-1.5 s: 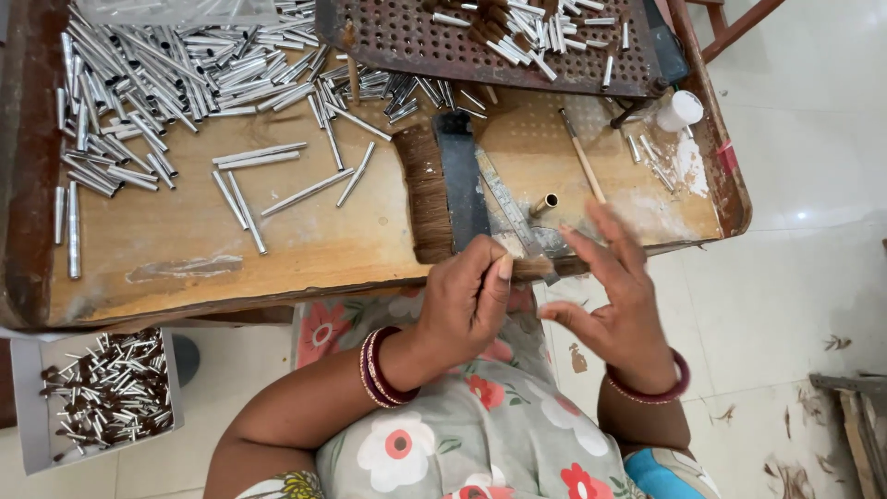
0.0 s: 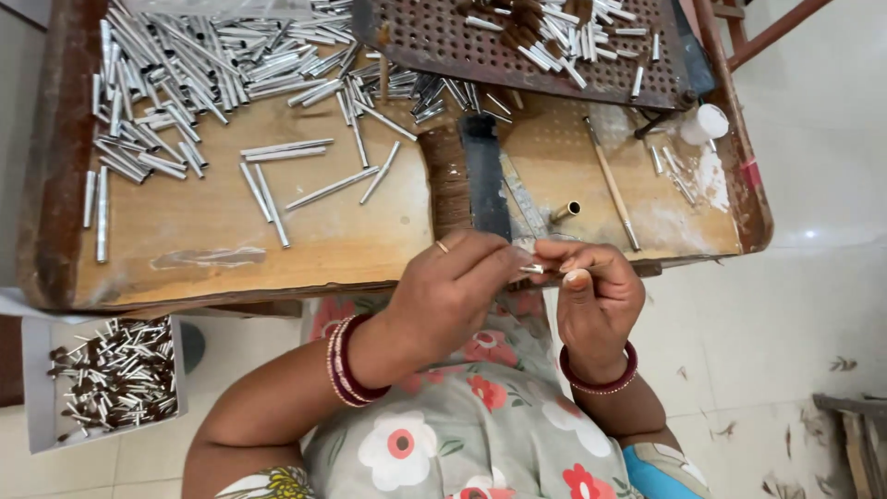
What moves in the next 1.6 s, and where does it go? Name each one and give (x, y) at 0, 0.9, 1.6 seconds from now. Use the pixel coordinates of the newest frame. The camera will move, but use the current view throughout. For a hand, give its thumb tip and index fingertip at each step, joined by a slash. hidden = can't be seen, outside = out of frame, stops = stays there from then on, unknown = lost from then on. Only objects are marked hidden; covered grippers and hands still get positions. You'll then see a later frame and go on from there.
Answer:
brown bristle tuft with metal ferrule: (541, 269) (536, 286) (530, 292)
left hand: (501, 267)/(514, 245) (506, 289)/(522, 270) (523, 302)/(523, 282)
right hand: (580, 274)/(569, 263) (538, 299)/(548, 279) (550, 378)/(562, 264)

